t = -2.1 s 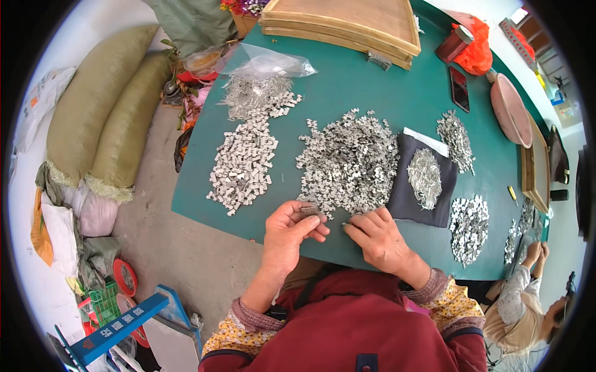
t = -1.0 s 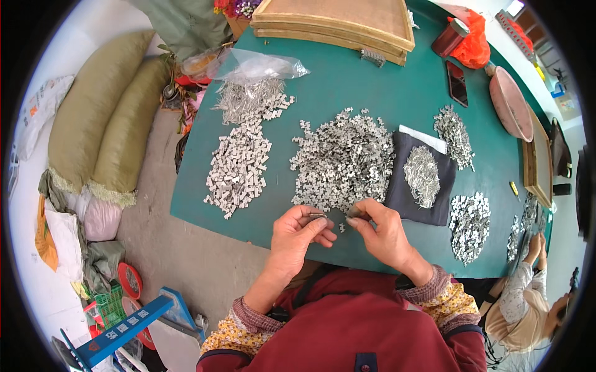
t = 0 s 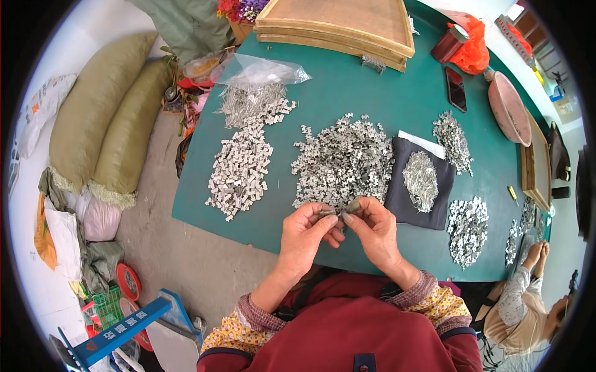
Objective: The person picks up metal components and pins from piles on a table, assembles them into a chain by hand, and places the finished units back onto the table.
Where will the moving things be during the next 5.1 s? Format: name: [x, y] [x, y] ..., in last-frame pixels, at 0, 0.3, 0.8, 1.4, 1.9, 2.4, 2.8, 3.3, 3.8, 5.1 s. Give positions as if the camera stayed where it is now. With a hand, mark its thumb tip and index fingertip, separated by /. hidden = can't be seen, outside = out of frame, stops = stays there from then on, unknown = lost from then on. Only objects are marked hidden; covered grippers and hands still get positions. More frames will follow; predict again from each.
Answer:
metal link chain: [327, 213] [327, 214] [325, 216] [314, 219] [322, 227] [325, 228] [324, 229] [325, 228] [284, 220] [321, 215]
left hand: [332, 217]/[334, 212] [332, 218]/[335, 215] [331, 220]/[333, 215] [316, 221]/[317, 216] [325, 230]/[328, 225] [328, 232]/[331, 226] [327, 231]/[329, 228] [328, 230]/[335, 221] [289, 221]/[293, 215] [325, 218]/[327, 213]
right hand: [347, 216]/[350, 213] [346, 219]/[349, 215] [349, 225]/[342, 224] [349, 236]/[351, 230] [345, 235]/[347, 229] [343, 233]/[345, 227] [343, 232]/[343, 225] [343, 231]/[343, 224] [351, 220]/[347, 214] [347, 224]/[351, 216]

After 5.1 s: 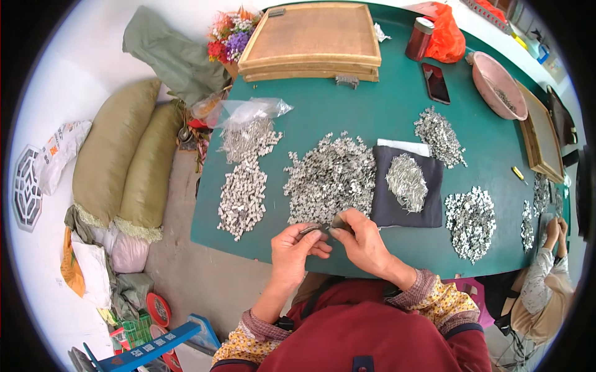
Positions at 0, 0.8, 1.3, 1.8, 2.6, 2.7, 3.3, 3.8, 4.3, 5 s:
metal link chain: [312, 228] [391, 209] [399, 209] [360, 207] [360, 210] [361, 211] [374, 219] [378, 223] [379, 223] [377, 229]
left hand: [315, 231]/[318, 226] [399, 213]/[402, 210] [404, 213]/[406, 209] [366, 209]/[369, 206] [365, 211]/[368, 208] [367, 213]/[370, 209] [379, 223]/[381, 220] [381, 226]/[384, 224] [380, 228]/[382, 226] [381, 235]/[386, 236]
right hand: [337, 233]/[339, 226] [403, 214]/[404, 213] [415, 214]/[417, 211] [416, 215]/[415, 208] [403, 211]/[399, 207] [399, 211]/[397, 208] [400, 219]/[393, 207] [396, 222]/[391, 211] [395, 226]/[389, 212] [394, 249]/[388, 232]

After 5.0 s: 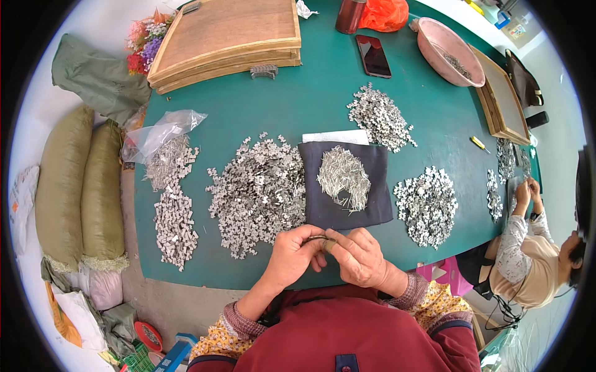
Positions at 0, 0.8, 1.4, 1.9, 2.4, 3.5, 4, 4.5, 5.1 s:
metal link chain: [318, 237] [300, 232] [302, 233] [302, 232] [301, 233] [317, 235] stops
thin metal pin: hidden hidden hidden hidden [331, 218] [334, 216] [336, 220] [325, 230] [323, 232]
left hand: [324, 241]/[330, 241] [306, 234]/[310, 231] [308, 236]/[311, 233] [308, 236]/[311, 232] [307, 235]/[311, 232] [325, 237]/[328, 235] stops
right hand: [340, 256]/[328, 241] [352, 227]/[343, 214] [359, 201]/[349, 189] [349, 222]/[335, 205] [346, 220]/[337, 212] [337, 218]/[334, 218] [340, 221]/[338, 218] [333, 230]/[325, 220] [333, 231]/[325, 223]

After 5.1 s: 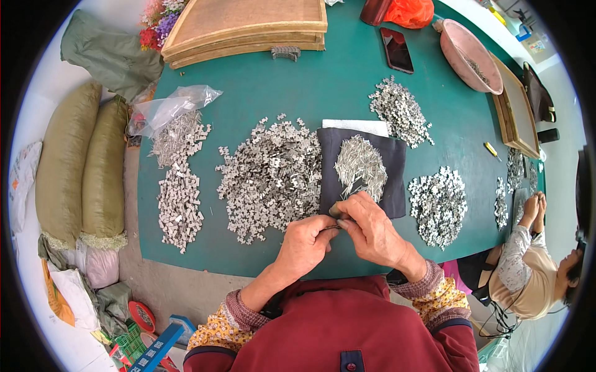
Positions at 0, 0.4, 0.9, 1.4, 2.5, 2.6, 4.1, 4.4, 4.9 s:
left hand: [334, 230]/[338, 227] [331, 232]/[334, 229] [333, 233]/[337, 236] [327, 231]/[332, 231] [332, 235]/[333, 238] [332, 235]/[333, 239] unknown
right hand: [347, 222]/[340, 212] [344, 236]/[332, 221] [343, 240]/[337, 223] [353, 202]/[344, 195] [337, 226]/[338, 218] [337, 226]/[337, 218] [357, 203]/[357, 200] [358, 200]/[357, 196] [355, 196]/[356, 189]

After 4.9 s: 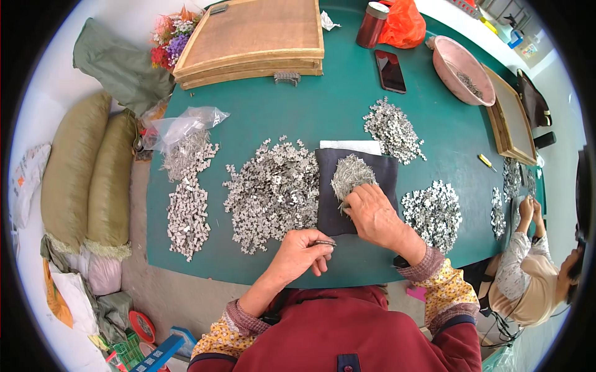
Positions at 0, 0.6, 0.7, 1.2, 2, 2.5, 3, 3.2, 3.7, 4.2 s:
metal link chain: [323, 243] [326, 236] [328, 236] [325, 238] [325, 237] [328, 240] [329, 240] [329, 242] [326, 242] [326, 226]
thin metal pin: hidden [343, 212] [339, 222] [329, 232] hidden hidden hidden hidden hidden hidden
left hand: [329, 247]/[333, 247] [333, 241]/[336, 239] [334, 241]/[337, 240] [336, 240]/[337, 246] [335, 240]/[338, 243] [335, 244]/[338, 246] [330, 245]/[340, 238] [332, 246]/[336, 232] [329, 248]/[335, 217] [329, 234]/[338, 222]
right hand: [351, 211]/[351, 204] [351, 216]/[349, 208] [345, 225]/[343, 220] [334, 233]/[335, 229] [334, 246]/[332, 231] [335, 259]/[328, 235] [343, 243]/[338, 228] [341, 246]/[333, 232] [339, 247]/[327, 236] [340, 233]/[337, 214]

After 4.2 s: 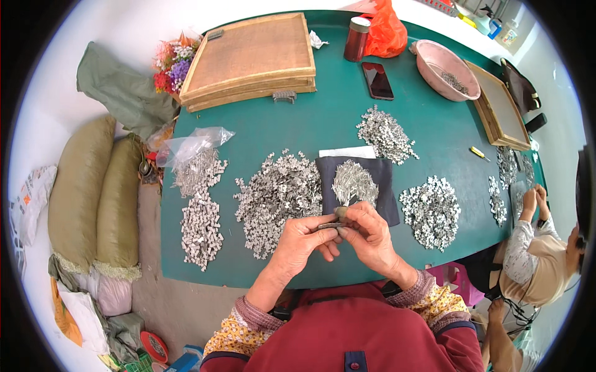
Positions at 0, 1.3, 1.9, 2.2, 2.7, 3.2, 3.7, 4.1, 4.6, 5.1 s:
metal link chain: [331, 225] [348, 227] [342, 227] [341, 228] [345, 221] [350, 212] [356, 221] [361, 222] [354, 217] [354, 228]
small metal link: hidden hidden [404, 236] [397, 233] [386, 224] [365, 212] [370, 221] hidden hidden hidden
left hand: [334, 232]/[341, 221] [352, 229]/[358, 228] [349, 231]/[353, 229] [349, 232]/[353, 230] unknown
right hand: [344, 231]/[339, 213] [416, 241]/[422, 233] [410, 238]/[412, 234] [399, 237]/[402, 233] [387, 229]/[387, 221] [370, 214]/[372, 212] [373, 226]/[376, 223] [383, 231]/[386, 226] [415, 239]/[416, 233] [375, 232]/[377, 225]

